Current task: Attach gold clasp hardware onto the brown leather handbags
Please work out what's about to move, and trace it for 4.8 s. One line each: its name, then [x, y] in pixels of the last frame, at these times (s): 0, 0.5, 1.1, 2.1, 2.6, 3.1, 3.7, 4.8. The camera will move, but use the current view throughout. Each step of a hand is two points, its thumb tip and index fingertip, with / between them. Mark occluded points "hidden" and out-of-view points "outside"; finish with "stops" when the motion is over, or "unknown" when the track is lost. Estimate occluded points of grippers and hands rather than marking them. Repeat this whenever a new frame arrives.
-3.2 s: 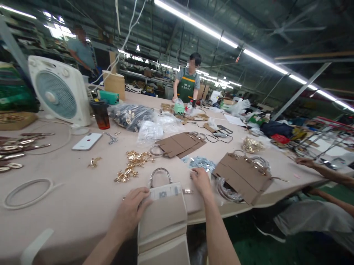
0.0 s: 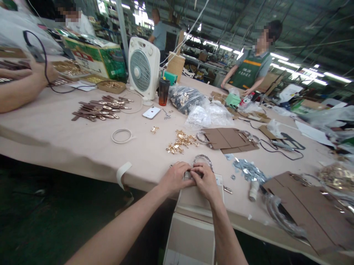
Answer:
beige-lined handbag panel with handles: [195, 216] [194, 217] [203, 219] [204, 215] [201, 219] [201, 216] stops
hand tool with tape-wrapped handle: [254, 191] [254, 191] [254, 191] [257, 187] [246, 187] [235, 187] [224, 187] [220, 175]
left hand: [196, 182]/[194, 173] [195, 181]/[194, 168] [197, 183]/[202, 174] [218, 190]/[223, 185] [218, 192]/[221, 185] [218, 191]/[220, 185] [217, 190]/[220, 183] [219, 193]/[217, 175]
right hand: [193, 172]/[191, 172] [195, 173]/[194, 168] [236, 199]/[227, 200] [268, 184]/[270, 180] [251, 185]/[257, 179] [259, 179]/[250, 177] [247, 184]/[236, 188] [239, 157]/[232, 164]

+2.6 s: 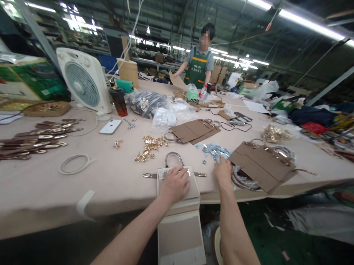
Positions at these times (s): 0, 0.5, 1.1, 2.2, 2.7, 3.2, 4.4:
hand tool with tape-wrapped handle: [214, 166] [204, 170] [196, 174] [191, 165] [191, 167] [195, 167] [194, 175]
left hand: [189, 182]/[191, 175] [189, 181]/[190, 175] [188, 180]/[189, 173] [190, 182]/[186, 167] [190, 182]/[186, 167] [190, 182]/[186, 167] [176, 177]/[178, 172]
right hand: [217, 163]/[220, 157] [213, 158]/[208, 159] [206, 166]/[199, 172] [197, 145]/[194, 153] [195, 150]/[192, 158] [199, 154]/[195, 163] [204, 163]/[200, 169]

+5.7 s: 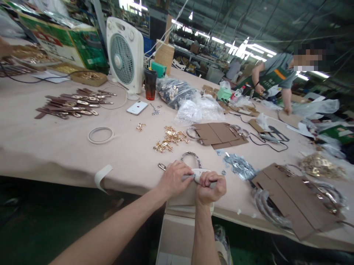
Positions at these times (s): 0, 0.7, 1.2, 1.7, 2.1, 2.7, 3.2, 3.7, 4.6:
beige-lined handbag panel with handles: [183, 214] [184, 214] [187, 215] [186, 216] [187, 216] stops
hand tool with tape-wrapped handle: [201, 180] [194, 173] [205, 170] [197, 170] [203, 174] [201, 173] [198, 175] [203, 175] [194, 174]
left hand: [192, 178]/[194, 175] [191, 177]/[192, 176] [195, 178]/[197, 171] [194, 178]/[197, 172] [195, 182]/[197, 173] stops
right hand: [220, 178]/[211, 182] [201, 162]/[196, 171] [221, 155]/[214, 163] [204, 150]/[201, 160] [218, 162]/[211, 170] [213, 162]/[208, 174] [211, 162]/[207, 173] [221, 165]/[215, 175] [207, 154]/[203, 164]

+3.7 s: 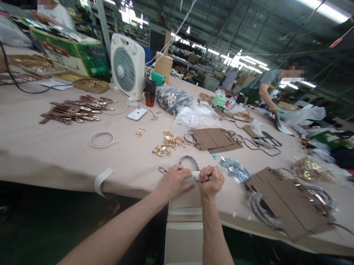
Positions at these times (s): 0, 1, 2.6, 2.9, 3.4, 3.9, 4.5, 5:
beige-lined handbag panel with handles: [187, 219] [185, 219] [186, 221] [186, 223] [191, 225] [186, 224] stops
hand tool with tape-wrapped handle: [199, 176] [191, 176] [189, 177] [189, 179] [223, 194] [190, 190] stops
left hand: [194, 185]/[194, 175] [192, 186]/[194, 174] [193, 187]/[193, 175] [192, 187]/[193, 176] [180, 186]/[187, 166] [177, 186]/[182, 177] stops
right hand: [215, 167]/[210, 176] [203, 156]/[199, 166] [199, 164]/[198, 176] [196, 165]/[195, 176] [249, 186]/[240, 191] [207, 174]/[201, 182] stops

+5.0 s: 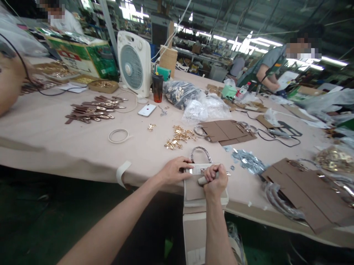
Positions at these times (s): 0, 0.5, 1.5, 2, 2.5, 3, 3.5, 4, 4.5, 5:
beige-lined handbag panel with handles: [202, 211] [201, 211] [201, 209] [199, 211] [202, 212] [202, 212] [207, 208] [207, 210] [207, 211] [204, 204]
hand tool with tape-wrapped handle: [205, 180] [200, 178] [185, 168] [191, 163] [188, 166] [185, 169] [191, 170] [247, 190] hidden hidden
left hand: [192, 176]/[195, 169] [190, 172]/[193, 166] [186, 173]/[192, 169] [192, 180]/[191, 167] [192, 179]/[191, 169] [192, 178]/[191, 169] [191, 176]/[194, 168] [193, 176]/[195, 164] [192, 178]/[194, 168] [162, 217]/[161, 203]
right hand: [222, 165]/[215, 171] [218, 168]/[211, 175] [194, 156]/[190, 165] [205, 148]/[201, 155] unknown

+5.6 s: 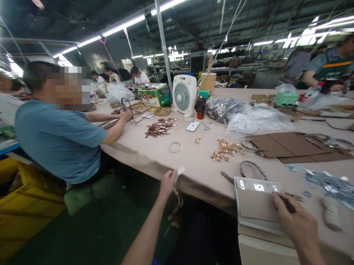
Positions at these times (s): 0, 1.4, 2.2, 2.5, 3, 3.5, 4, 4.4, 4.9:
beige-lined handbag panel with handles: [264, 231] [277, 234] [277, 234] [277, 234] [271, 228] [272, 231] [273, 234] [275, 237] [275, 237]
strip of white tape: [179, 173] [264, 217] [259, 215] [266, 208] [264, 207] [263, 205] [261, 202] [262, 203] [261, 205]
left hand: [177, 170]/[177, 177] [264, 214]/[264, 221] [265, 207]/[263, 217] [269, 204]/[273, 211] [268, 204]/[272, 211] [269, 202]/[273, 206] [266, 203]/[267, 187] [259, 203]/[269, 188] [258, 205]/[269, 193]
right hand: [277, 198]/[278, 196] [276, 221]/[272, 210] [287, 233]/[284, 234] [310, 200]/[306, 199] [285, 187]/[283, 189] [279, 189]/[276, 178] [277, 181]/[275, 181] [285, 199]/[280, 190] [266, 204]/[261, 203]

